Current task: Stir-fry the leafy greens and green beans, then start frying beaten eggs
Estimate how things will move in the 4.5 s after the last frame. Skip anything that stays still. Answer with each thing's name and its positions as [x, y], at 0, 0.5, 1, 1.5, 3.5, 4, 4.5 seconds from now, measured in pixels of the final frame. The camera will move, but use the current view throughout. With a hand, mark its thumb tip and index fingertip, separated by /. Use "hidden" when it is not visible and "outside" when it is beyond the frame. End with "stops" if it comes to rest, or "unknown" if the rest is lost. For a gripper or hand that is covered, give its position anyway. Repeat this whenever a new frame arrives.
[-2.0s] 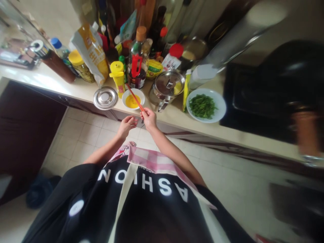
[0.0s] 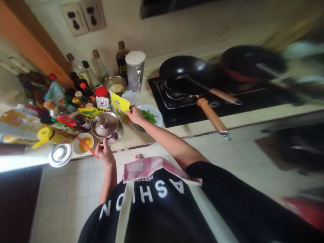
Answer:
yellow seasoning pouch: [120, 105] [128, 103] [132, 101] stops
steel oil pot with lid: [107, 128] [120, 140] [150, 126] [188, 90] [192, 81] [185, 80] [155, 104]
left hand: [104, 138]/[105, 149] [109, 160]/[110, 178] [132, 146]/[129, 167] [176, 82]/[167, 95] [187, 59]/[187, 67] [170, 73]/[166, 86] [138, 126]/[133, 145]
right hand: [126, 111]/[127, 109] [129, 112]/[131, 110] [166, 141]/[160, 139] [223, 150]/[218, 149] [228, 151]/[223, 150] [228, 148]/[222, 147] [218, 102]/[219, 88]

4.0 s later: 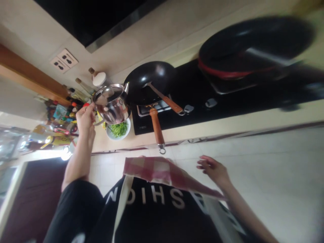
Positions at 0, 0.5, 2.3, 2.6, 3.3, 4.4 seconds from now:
steel oil pot with lid: [111, 104] [83, 126] [84, 136] stops
metal spatula with wooden handle: [164, 98] [164, 98] [174, 104] [159, 95] [157, 97] hidden
left hand: [93, 104]/[89, 114] [76, 139]/[75, 150] [89, 141]/[89, 147] [89, 147]/[89, 149] [87, 154]/[87, 155] [108, 149]/[110, 150]
right hand: [200, 158]/[200, 157] [172, 111]/[180, 95] [191, 115]/[196, 104] [171, 104]/[173, 94] [171, 106]/[172, 97] unknown

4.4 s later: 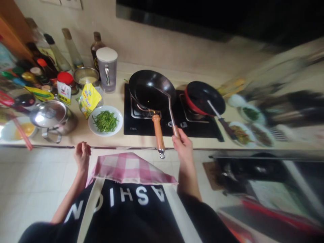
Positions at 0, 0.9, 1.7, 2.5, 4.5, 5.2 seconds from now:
metal spatula with wooden handle: hidden [170, 116] [171, 115] [169, 116] [170, 113] [167, 104]
pale blue plate: [106, 122] [106, 122] [107, 125] [108, 135] [110, 122] [135, 84]
sliced green beans: [105, 122] [105, 123] [106, 126] [107, 136] [108, 123] [134, 87]
left hand: [85, 144]/[87, 145] [99, 131]/[97, 130] [103, 135]/[99, 128] [101, 149]/[101, 147] [99, 138]/[97, 128] [121, 82]/[120, 78]

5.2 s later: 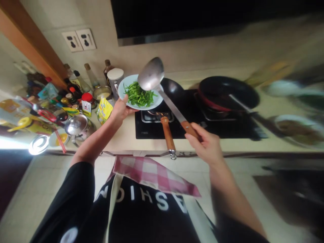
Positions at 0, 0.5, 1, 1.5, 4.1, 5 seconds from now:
metal spatula with wooden handle: [171, 106] [160, 110] [168, 109] [163, 102] [178, 101] [169, 86]
pale blue plate: [140, 92] [145, 90] [144, 90] [141, 90] [130, 91] [115, 135]
sliced green beans: [139, 95] [149, 91] [154, 89] [162, 100] stops
left hand: [128, 93]/[127, 90] [130, 85]/[133, 87] [135, 81]/[138, 85] [133, 81]/[136, 83] [118, 88]/[119, 88] [108, 141]/[109, 140]
right hand: [185, 136]/[187, 124] [182, 132]/[180, 123] [187, 128]/[187, 120] [178, 123]/[177, 114] [192, 120]/[192, 115] [184, 83]/[179, 79]

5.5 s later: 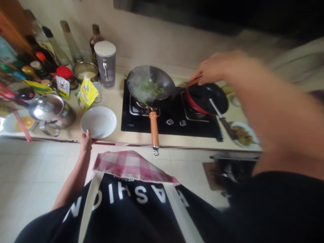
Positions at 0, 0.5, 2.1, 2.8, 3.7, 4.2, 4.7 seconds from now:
metal spatula with wooden handle: [182, 86] [170, 78] [161, 85] hidden [166, 78] [168, 86] hidden
left hand: [88, 130]/[91, 132] [126, 142]/[125, 143] [164, 134]/[156, 136] [165, 135]/[157, 137] [161, 135]/[153, 135] [161, 134]/[154, 136] [159, 131]/[153, 133]
right hand: [189, 83]/[192, 78] [189, 80]/[183, 81] [181, 81]/[178, 78] unknown

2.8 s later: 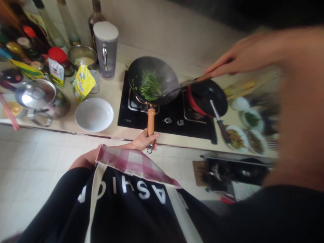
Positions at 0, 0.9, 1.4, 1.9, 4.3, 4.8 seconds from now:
metal spatula with wooden handle: hidden [170, 72] [171, 82] hidden [185, 113] hidden
black wok with wooden handle: [153, 80] [154, 79] [153, 78] [154, 78] [160, 76] hidden
left hand: [162, 133]/[154, 134] [158, 132]/[150, 132] [158, 131]/[150, 132] [156, 128]/[150, 130] [93, 151]/[98, 154] [73, 165]/[73, 166]

